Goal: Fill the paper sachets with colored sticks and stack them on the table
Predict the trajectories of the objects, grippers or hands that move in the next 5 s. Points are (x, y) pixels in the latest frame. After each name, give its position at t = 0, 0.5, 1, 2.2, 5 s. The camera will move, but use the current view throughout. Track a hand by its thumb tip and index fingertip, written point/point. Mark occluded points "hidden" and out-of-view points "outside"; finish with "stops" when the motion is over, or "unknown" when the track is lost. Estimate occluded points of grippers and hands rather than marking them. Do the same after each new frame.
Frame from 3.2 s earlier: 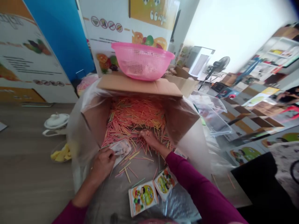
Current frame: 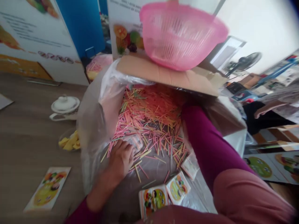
fruit-print paper sachet: (132, 142) (132, 142) (132, 142) (131, 149) (45, 192)
bunch of colored sticks: hidden hidden (174, 122) (158, 144) hidden
left hand: (131, 150)/(133, 153) (129, 153)/(131, 154) (129, 151)/(131, 152) (130, 149)/(129, 153) (131, 157)/(131, 157)

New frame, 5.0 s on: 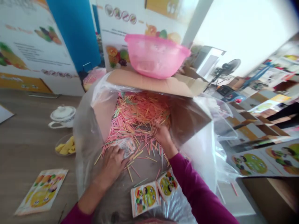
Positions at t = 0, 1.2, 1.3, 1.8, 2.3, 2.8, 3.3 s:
bunch of colored sticks: hidden (156, 137) (157, 139) (155, 145) (152, 144) (148, 144) (143, 140)
left hand: (125, 157)/(125, 157) (123, 157)/(127, 156) (123, 156)/(125, 156) (122, 157)/(125, 159) (120, 149)/(121, 154) (123, 152)/(124, 156) (122, 155)/(125, 156)

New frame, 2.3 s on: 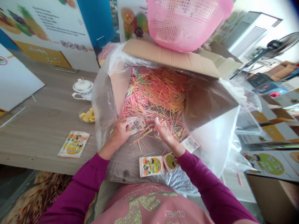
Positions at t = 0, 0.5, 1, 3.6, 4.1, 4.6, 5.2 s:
fruit-print paper sachet: (135, 125) (135, 124) (136, 124) (69, 144) stops
bunch of colored sticks: (162, 123) (158, 123) (154, 116) hidden hidden hidden hidden
bunch of colored sticks: hidden hidden hidden hidden (174, 108) (161, 121) (158, 121)
right hand: (155, 116)/(144, 122) (154, 116)/(142, 123) (158, 103)/(141, 111) unknown

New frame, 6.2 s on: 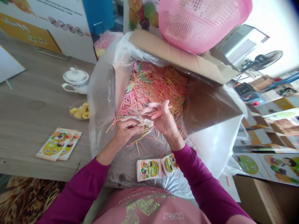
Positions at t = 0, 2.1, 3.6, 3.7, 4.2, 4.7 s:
fruit-print paper sachet: (142, 123) (65, 140) stops
bunch of colored sticks: hidden (184, 77) (169, 122) (165, 126) (163, 128) (157, 126)
left hand: (146, 127)/(142, 128) (128, 134)/(129, 136) (132, 130)/(134, 132) (131, 128)/(133, 131) (132, 130)/(127, 133) (147, 133)/(142, 133)
right hand: (168, 97)/(140, 108) (183, 80)/(177, 83) (171, 112)/(158, 114) (161, 121)/(150, 122) (164, 120)/(149, 123) (152, 123)/(136, 124)

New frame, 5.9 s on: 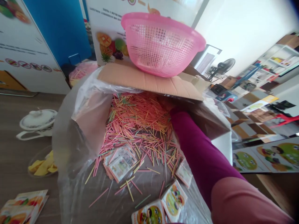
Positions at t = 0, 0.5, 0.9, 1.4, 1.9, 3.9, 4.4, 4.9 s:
fruit-print paper sachet: (121, 163) (121, 163) (121, 163) (121, 163) (122, 161) hidden hidden outside
bunch of colored sticks: hidden (170, 99) (176, 149) (156, 165) (154, 167) hidden hidden hidden

